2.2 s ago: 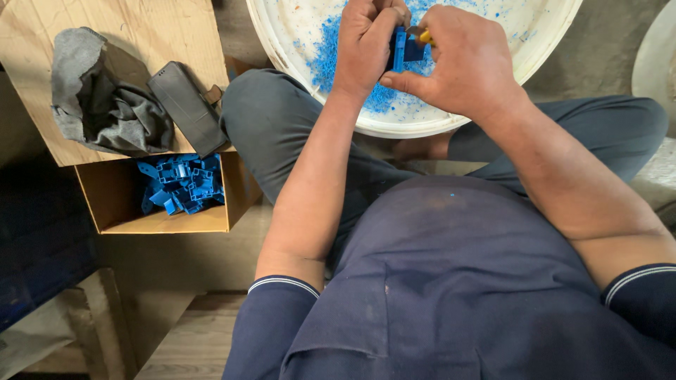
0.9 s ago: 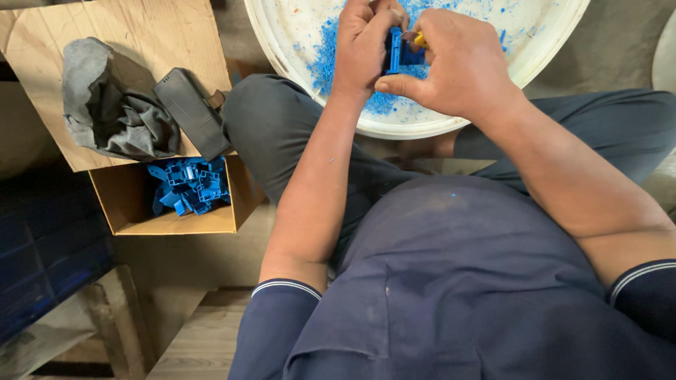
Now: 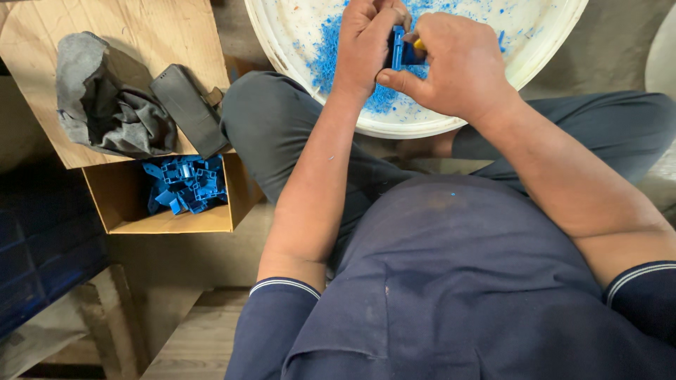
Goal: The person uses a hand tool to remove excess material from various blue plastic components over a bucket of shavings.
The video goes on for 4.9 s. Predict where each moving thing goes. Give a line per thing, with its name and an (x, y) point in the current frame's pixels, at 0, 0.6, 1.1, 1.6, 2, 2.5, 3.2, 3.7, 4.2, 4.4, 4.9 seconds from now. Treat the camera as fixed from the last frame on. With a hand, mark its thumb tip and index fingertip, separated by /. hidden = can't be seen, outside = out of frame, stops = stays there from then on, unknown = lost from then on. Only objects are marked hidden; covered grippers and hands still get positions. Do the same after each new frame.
blue plastic component: (399, 49) (399, 47) (397, 45) (395, 44) (395, 42) (395, 28) (400, 33) stops
yellow-handled knife: (418, 43) (415, 60) (417, 47) (416, 54) (414, 59) (428, 36) (437, 17) (431, 19) (428, 27) (422, 34) (424, 34)
left hand: (397, 14)/(398, 18) (397, 13)/(399, 17) (396, 11)/(399, 23) (396, 9)/(395, 27) (394, 4)/(396, 25) outside/(389, 1) outside/(400, 2) outside/(398, 11) outside/(400, 12) outside/(402, 9) outside/(404, 18)
right hand: (387, 84)/(422, 53) (382, 82)/(420, 64) (382, 81)/(425, 60) (383, 81)/(426, 67) (385, 81)/(430, 72) (397, 48)/(425, 49) (394, 73)/(441, 33) (390, 83)/(434, 27) (386, 84)/(430, 34) (387, 80)/(427, 42) (387, 81)/(431, 43)

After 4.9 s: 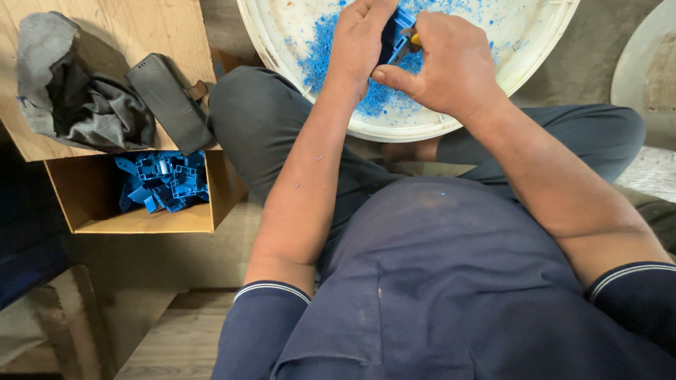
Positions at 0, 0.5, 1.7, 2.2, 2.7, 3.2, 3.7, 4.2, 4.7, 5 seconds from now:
blue plastic component: (394, 37) (387, 28) (398, 23) (381, 47) (392, 43) stops
yellow-handled knife: (415, 39) (422, 47) (421, 47) (403, 60) (402, 62) (402, 61) (399, 63) (402, 60) (433, 28) (436, 45)
left hand: outside/(395, 22) outside/(378, 12) (388, 22)/(386, 23) (362, 7)/(372, 25) (377, 8)/(376, 23) (383, 4)/(378, 33) (382, 3)/(377, 32) (386, 4)/(380, 32) outside/(383, 15) (393, 0)/(396, 8)
right hand: (377, 83)/(422, 48) (394, 58)/(420, 62) (396, 52)/(424, 63) (412, 54)/(405, 65) (403, 67)/(404, 61) (403, 67)/(405, 62) (400, 68)/(404, 63) (407, 68)/(408, 52) (437, 35)/(425, 21) (403, 76)/(422, 43)

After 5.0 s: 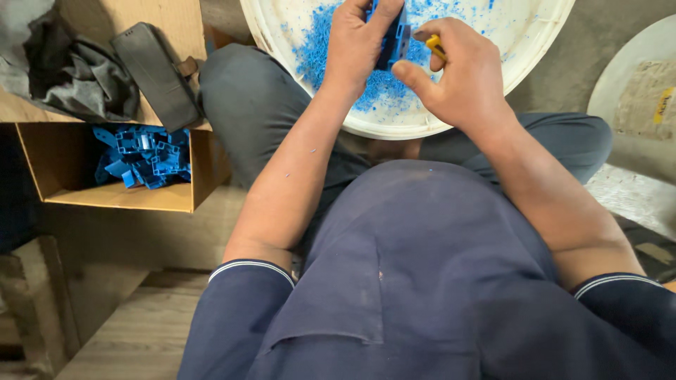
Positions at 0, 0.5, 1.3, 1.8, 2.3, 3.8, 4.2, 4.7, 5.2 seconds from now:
blue plastic component: (393, 38) (394, 44) (396, 49) (393, 48) (391, 45) (386, 40) (385, 26) (389, 26) (387, 40)
yellow-handled knife: (434, 44) (424, 42) (421, 43) (416, 44) (409, 60) (409, 65) (422, 45) (421, 57) (411, 22)
left hand: outside/(398, 5) (400, 2)/(404, 14) (403, 7)/(403, 11) (397, 9)/(394, 29) (392, 8)/(383, 28) (372, 6)/(374, 13) outside outside outside/(387, 3)
right hand: (400, 72)/(421, 41) (381, 95)/(421, 44) (380, 95)/(425, 51) (378, 92)/(420, 49) (376, 86)/(414, 68) (379, 75)/(417, 74) (391, 57)/(424, 62) (392, 52)/(418, 67) (415, 20)/(425, 25)

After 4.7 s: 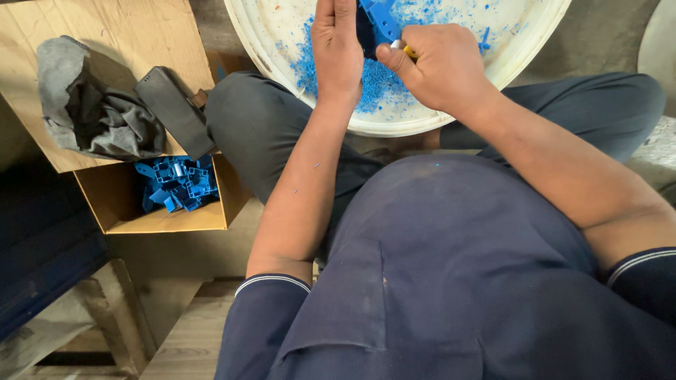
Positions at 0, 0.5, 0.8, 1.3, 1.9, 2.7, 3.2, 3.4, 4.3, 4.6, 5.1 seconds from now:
blue plastic component: (375, 24) (373, 40) (373, 40) (374, 36) (377, 38) (382, 38) (381, 37) (382, 35) (383, 34) (382, 33) (389, 34)
yellow-handled knife: (409, 51) (391, 19) (388, 31) (408, 42) (400, 45) (401, 44) (398, 44) (399, 45) (414, 40) (424, 35) (408, 48)
left hand: outside outside/(368, 3) (359, 1)/(369, 5) outside/(370, 14) outside/(375, 12) outside/(372, 20) outside/(376, 15) outside/(376, 16) outside/(373, 12) (373, 2)/outside (356, 5)/(361, 10)
right hand: (378, 53)/(410, 61) (394, 17)/(407, 19) (391, 27)/(406, 25) (382, 72)/(399, 44) (377, 79)/(401, 50) (375, 74)/(403, 48) (374, 75)/(401, 48) (373, 78)/(401, 49) (383, 70)/(406, 49) (410, 42)/(407, 43) (382, 79)/(415, 55)

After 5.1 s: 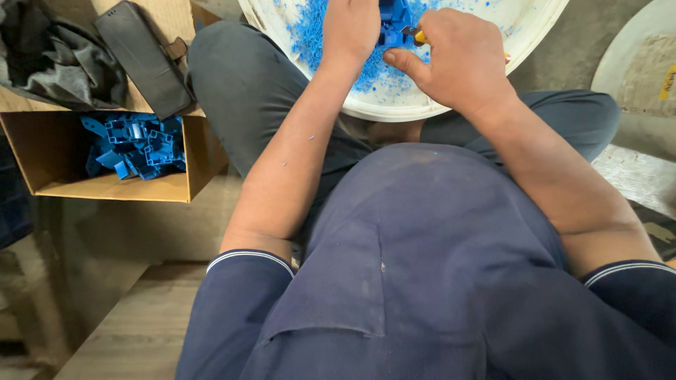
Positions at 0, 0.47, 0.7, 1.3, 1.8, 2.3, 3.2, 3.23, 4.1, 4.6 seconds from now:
blue plastic component: (394, 24) (395, 30) (391, 24) (402, 36) (393, 39) (392, 42) (394, 41) (394, 41) (397, 32) (399, 41)
yellow-handled knife: (420, 37) (419, 49) (418, 55) (436, 29) (427, 30) (426, 31) (416, 54) (416, 55) (445, 18) (436, 28)
left hand: outside outside/(374, 1) outside (385, 1)/outside outside outside/(389, 4) outside/(379, 23) outside/(378, 23) outside/(396, 14) outside/(398, 15)
right hand: (391, 64)/(426, 46) (389, 64)/(429, 63) (389, 65)/(427, 66) (410, 31)/(424, 34) (388, 72)/(416, 34) (383, 85)/(422, 35) (384, 78)/(427, 66) (383, 77)/(427, 67) (407, 42)/(432, 26) (395, 58)/(432, 36)

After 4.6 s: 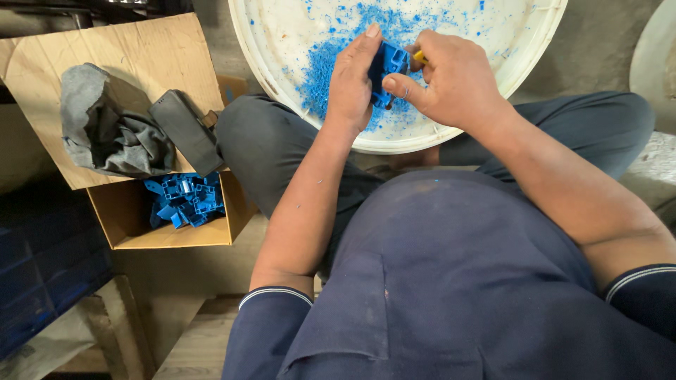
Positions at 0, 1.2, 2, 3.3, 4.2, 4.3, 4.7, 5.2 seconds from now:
blue plastic component: (388, 72) (387, 70) (381, 64) (382, 59) (383, 51) (383, 52) (383, 50) (379, 59)
yellow-handled knife: (419, 56) (413, 59) (407, 78) (408, 64) (411, 60) (410, 61) (409, 66) (414, 50)
left hand: (371, 31)/(383, 49) (372, 27)/(386, 49) (361, 25)/(366, 52) (365, 23)/(367, 44) (376, 49)/(370, 41) (376, 48)/(371, 41) (375, 44)/(369, 40) (366, 30)/(370, 42)
right hand: (384, 90)/(418, 62) (382, 90)/(418, 66) (382, 84)/(411, 86) (379, 84)/(411, 74) (378, 77)/(420, 76) (379, 77)/(421, 77) (381, 72)/(415, 76) (377, 92)/(407, 55)

